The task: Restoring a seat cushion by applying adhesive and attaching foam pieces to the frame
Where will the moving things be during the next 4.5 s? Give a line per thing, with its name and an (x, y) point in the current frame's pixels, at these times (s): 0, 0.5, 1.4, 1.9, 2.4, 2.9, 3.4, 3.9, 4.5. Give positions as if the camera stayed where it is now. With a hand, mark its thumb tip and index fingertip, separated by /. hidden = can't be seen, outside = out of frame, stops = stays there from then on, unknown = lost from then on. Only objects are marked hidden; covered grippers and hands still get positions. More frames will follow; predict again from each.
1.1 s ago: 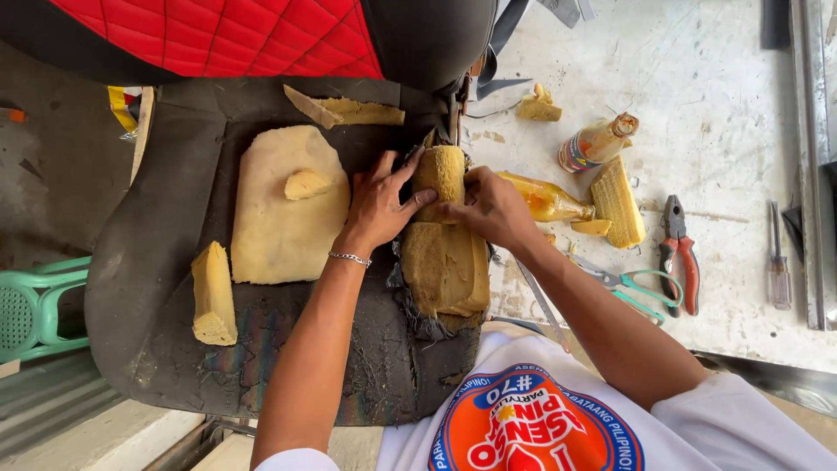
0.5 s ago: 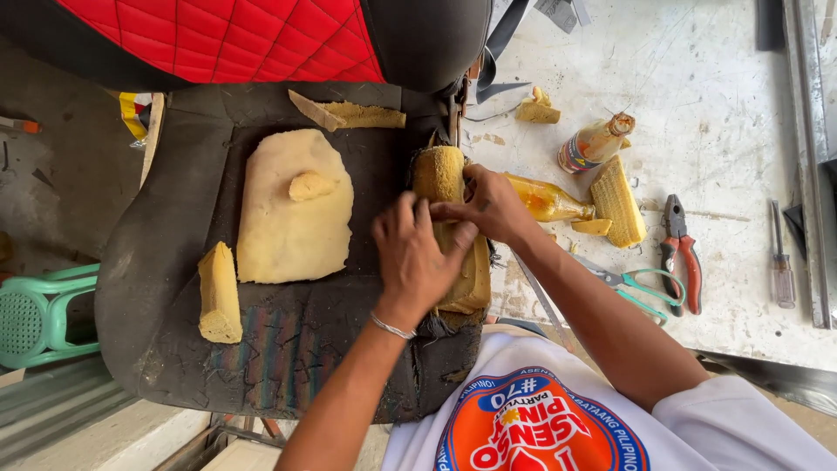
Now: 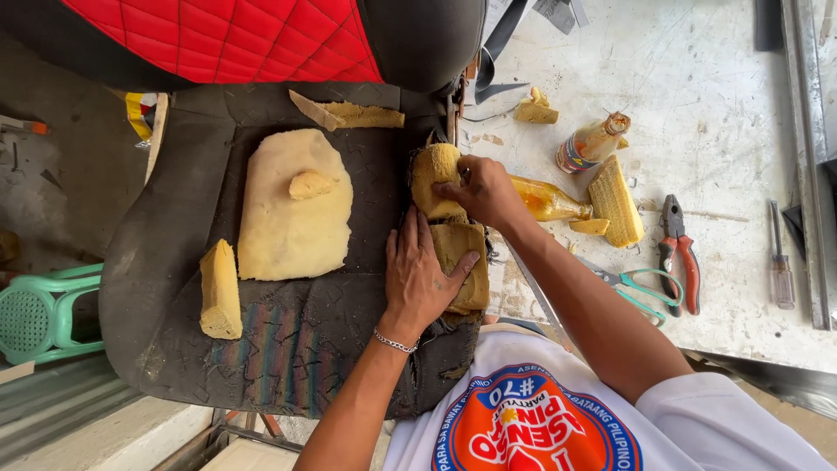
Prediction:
left hand: (481, 255)/(423, 215) (471, 244)/(420, 211) (430, 208)/(421, 185) (432, 199)/(420, 181) (406, 193)/(407, 176) (425, 197)/(424, 162) (425, 200)/(425, 174) (421, 199)/(420, 176) (393, 175)/(397, 172)
right hand: (439, 193)/(461, 187) (444, 209)/(463, 193) (437, 199)/(457, 201) (441, 193)/(458, 193) (475, 176)/(480, 164) (432, 191)/(430, 154) (431, 195)/(426, 154) (447, 171)/(442, 142) (421, 199)/(416, 193)

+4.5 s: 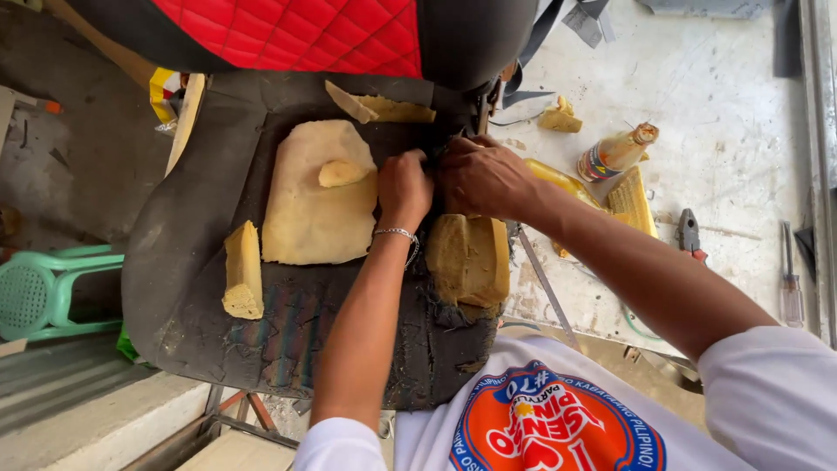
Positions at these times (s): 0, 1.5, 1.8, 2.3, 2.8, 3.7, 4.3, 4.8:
rounded yellow foam piece: (454, 181) (478, 182) (483, 187) (474, 181) stops
thin metal hacksaw blade: (541, 277) (541, 277) (541, 277) (541, 277) (541, 277) (525, 236) (584, 278) (563, 321)
left hand: (425, 171)/(428, 168) (461, 182)/(465, 155) (463, 195)/(469, 163) (595, 408)/(595, 389) (689, 403)/(636, 402) (572, 371)/(557, 322) (455, 293)/(454, 267) (495, 318)/(459, 258)
right hand: (455, 195)/(449, 188) (547, 208)/(550, 186) (542, 377)/(545, 364) (631, 386)/(595, 359) (708, 359)/(665, 341) (561, 300)/(571, 299) (606, 339)/(608, 324) (558, 367)/(551, 351)

